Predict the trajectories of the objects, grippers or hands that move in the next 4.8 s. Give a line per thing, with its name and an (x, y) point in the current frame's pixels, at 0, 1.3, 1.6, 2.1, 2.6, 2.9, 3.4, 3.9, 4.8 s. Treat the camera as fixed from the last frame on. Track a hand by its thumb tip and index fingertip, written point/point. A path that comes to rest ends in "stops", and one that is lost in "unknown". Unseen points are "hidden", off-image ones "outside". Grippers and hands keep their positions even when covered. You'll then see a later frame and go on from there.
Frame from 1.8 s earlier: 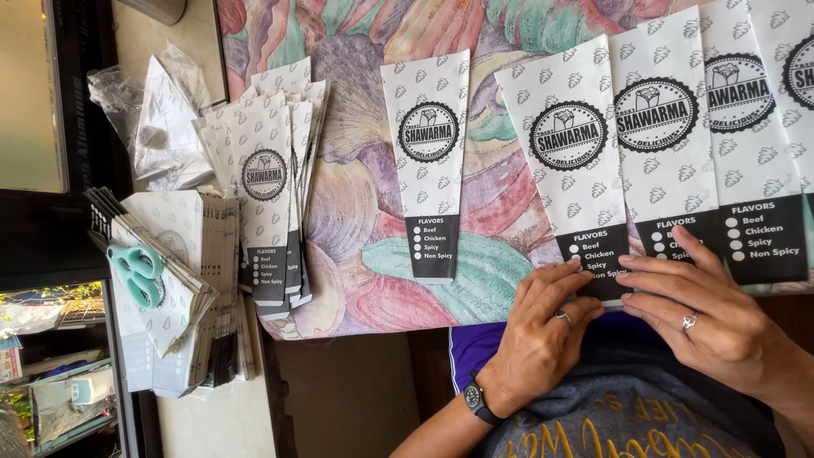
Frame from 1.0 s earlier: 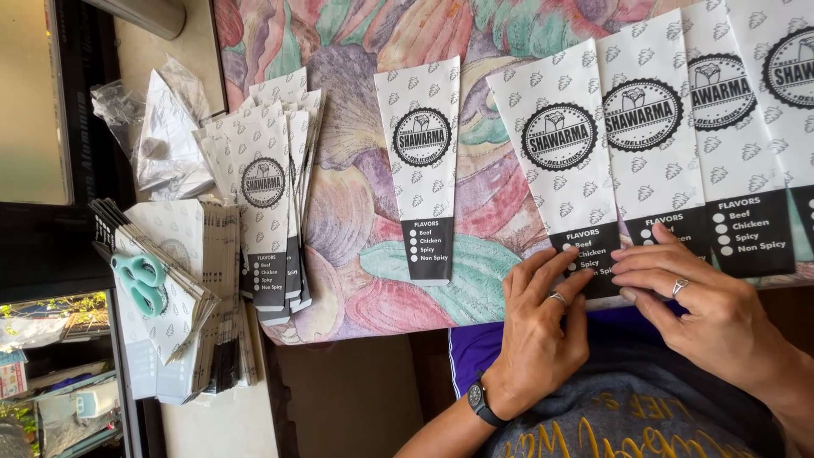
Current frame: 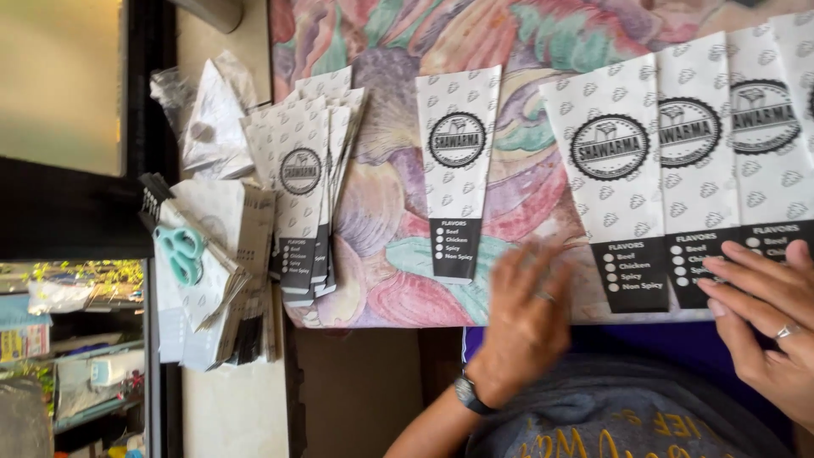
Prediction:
shawarma paper wrapper: (457, 168) (538, 188) (534, 190) (501, 206) stops
shawarma paper wrapper: (300, 193) (300, 193) (300, 193) (300, 193) (387, 188) (421, 203) (448, 202) (479, 192) (485, 200)
shawarma paper wrapper: hidden hidden hidden hidden hidden (378, 192) (396, 194) (386, 198) (386, 198)
shawarma paper wrapper: hidden hidden hidden hidden hidden (348, 232) (366, 228) (360, 231) (360, 231)
left hand: (559, 289)/(570, 266) (569, 321)/(569, 308) (566, 305)/(566, 298) (376, 247)/(373, 228) (437, 247)/(414, 211) (459, 268)/(418, 227) (432, 269)/(415, 242) (482, 306)/(475, 284) (505, 309)/(509, 296)
right hand: (720, 293)/(701, 284) (591, 321)/(590, 312) (592, 311)/(595, 312) (609, 298)/(591, 287) (610, 292)/(590, 284) (605, 302)/(582, 289) (478, 347)/(441, 307) (532, 319)/(524, 295) (536, 308)/(535, 307)

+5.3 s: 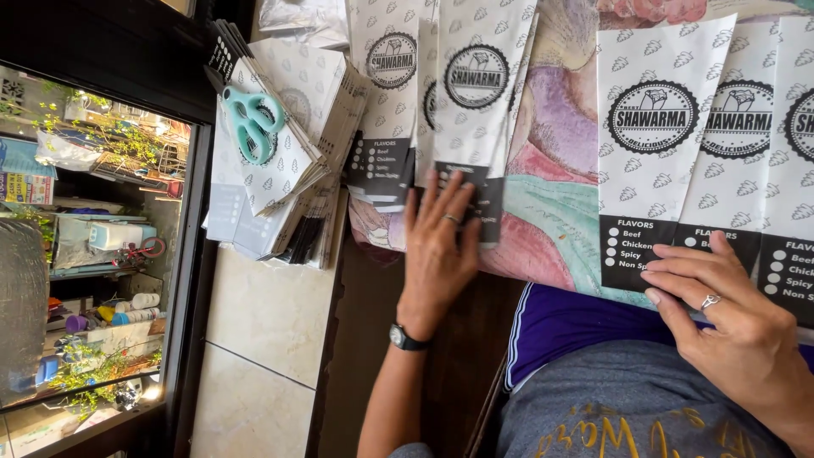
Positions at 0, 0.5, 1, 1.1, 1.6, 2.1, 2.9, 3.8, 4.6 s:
shawarma paper wrapper: (473, 104) (507, 124) (553, 142) (553, 142) (618, 108) hidden hidden hidden hidden
shawarma paper wrapper: hidden hidden hidden hidden (521, 116) (521, 116) (574, 136) (576, 144) (579, 149)
shawarma paper wrapper: (429, 127) (445, 144) (445, 144) (485, 140) (470, 134) (455, 131) (465, 140) stops
left hand: (482, 221)/(479, 189) (527, 253)/(543, 227) (512, 214)/(523, 193) (506, 198)/(504, 160) (508, 179)/(488, 133) (516, 176)/(473, 127) (555, 266)/(569, 245) (551, 279)/(552, 271) (493, 231)/(452, 189)
right hand: (649, 290)/(644, 280) (653, 289)/(639, 278) (643, 290)/(631, 271) (594, 302)/(585, 270) (627, 257)/(614, 241) unknown

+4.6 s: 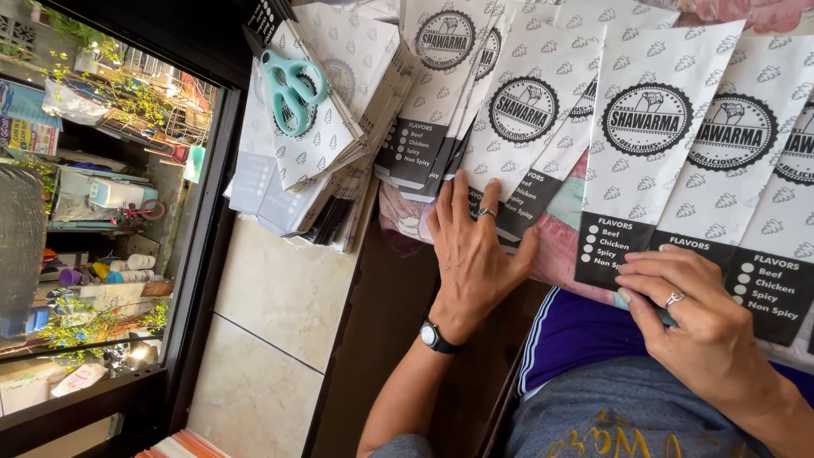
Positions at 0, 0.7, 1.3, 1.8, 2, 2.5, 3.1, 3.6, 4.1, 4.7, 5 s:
shawarma paper wrapper: (511, 134) (476, 59) (503, 105) (564, 137) (567, 137) (565, 138) (560, 145) (568, 146) (568, 146) hidden hidden
shawarma paper wrapper: (565, 134) (565, 134) (565, 134) (565, 134) (565, 134) (565, 134) (565, 134) (482, 51) (507, 97) (515, 120) (516, 127)
left hand: (533, 229)/(494, 182) (431, 109)/(427, 77) (492, 181)/(489, 151) (548, 222)/(571, 186) (566, 230)/(578, 193) (531, 276)/(534, 253) (531, 260)/(532, 251) (479, 175)/(461, 144) (496, 224)/(492, 205) (480, 255)/(480, 233) (478, 248)/(479, 241)
right hand: (621, 287)/(619, 282) (622, 292)/(621, 286) (629, 292)/(606, 281) (625, 294)/(606, 276) (631, 291)/(607, 277) (551, 285)/(554, 269) (550, 270)/(554, 269) (557, 274)/(560, 268) (559, 269)/(552, 258) (492, 261)/(494, 240) (492, 252)/(497, 250)

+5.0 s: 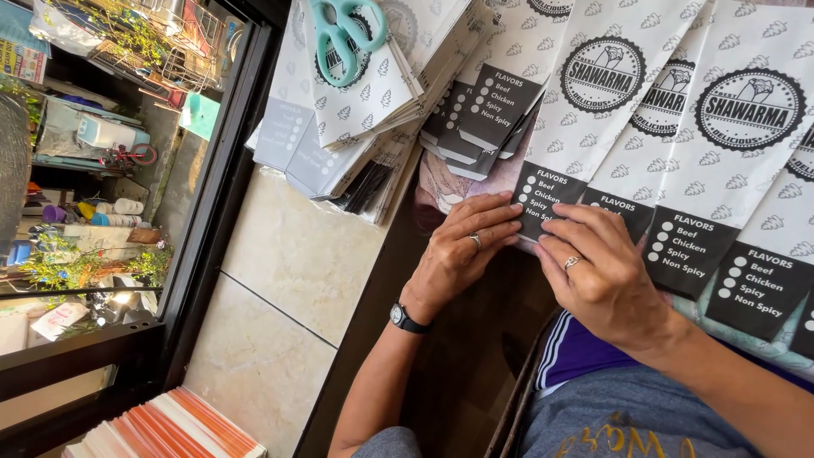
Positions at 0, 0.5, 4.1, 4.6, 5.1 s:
shawarma paper wrapper: (589, 104) (594, 94) (648, 80) stops
left hand: (521, 234)/(524, 227) (517, 215)/(527, 203) outside outside outside
right hand: (535, 240)/(541, 239) (543, 229)/(545, 229) outside unknown

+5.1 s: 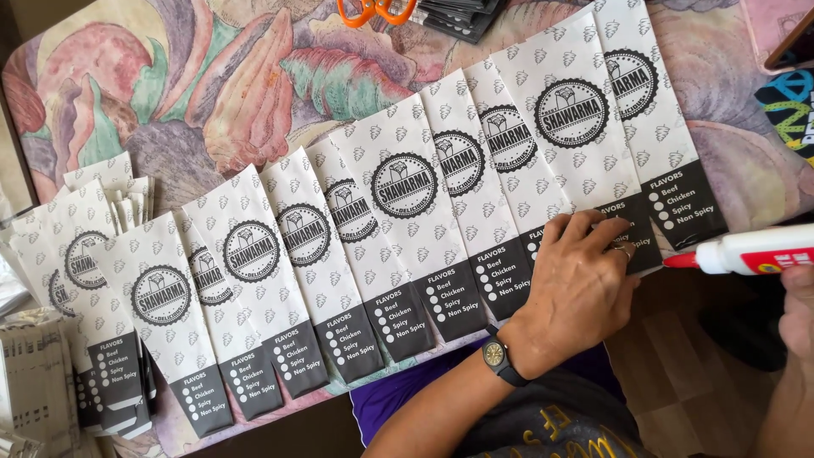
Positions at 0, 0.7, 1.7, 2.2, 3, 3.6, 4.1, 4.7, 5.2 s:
white glue bottle with red nozzle: (761, 252) (735, 259) (749, 251) (739, 249) (660, 272) (669, 269) (720, 259) (621, 280) (650, 272)
left hand: (632, 280)/(623, 260) (626, 284)/(622, 249) (603, 261)/(628, 248) (602, 258)/(629, 242) (571, 303)/(561, 267) (550, 276)/(561, 269) (551, 279)/(571, 263) (509, 323)/(509, 290) (511, 302)/(511, 287)
right hand: (797, 263)/(812, 241) (729, 274)/(730, 247) (742, 268)/(758, 240) (729, 271)/(737, 245) (640, 288)/(646, 267) (656, 285)/(666, 260) (744, 270)/(740, 250) (603, 301)/(608, 274) (654, 290)/(661, 247)

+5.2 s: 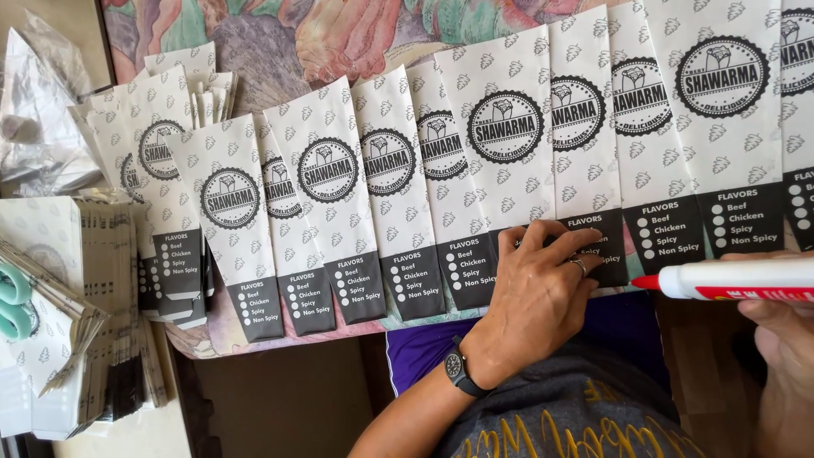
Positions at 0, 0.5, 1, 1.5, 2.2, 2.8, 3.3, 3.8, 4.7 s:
white glue bottle with red nozzle: (740, 279) (716, 277) (712, 275) (609, 282) (617, 283) (678, 271) (552, 286) (615, 273) (608, 264)
left hand: (592, 279)/(596, 264) (570, 271)/(595, 263) (538, 272)/(537, 273) (530, 302)/(536, 274) (511, 277)/(538, 269) (513, 280)/(521, 262) (474, 312)/(478, 281) (469, 290)/(476, 283) (425, 286)/(428, 277)
right hand: (740, 298)/(763, 254) (697, 295)/(714, 265) (721, 294)/(738, 255) (589, 303)/(608, 273) (594, 297)/(623, 280) (691, 288)/(704, 248) (530, 306)/(537, 280) (608, 293)/(620, 260) (608, 282)/(609, 245)

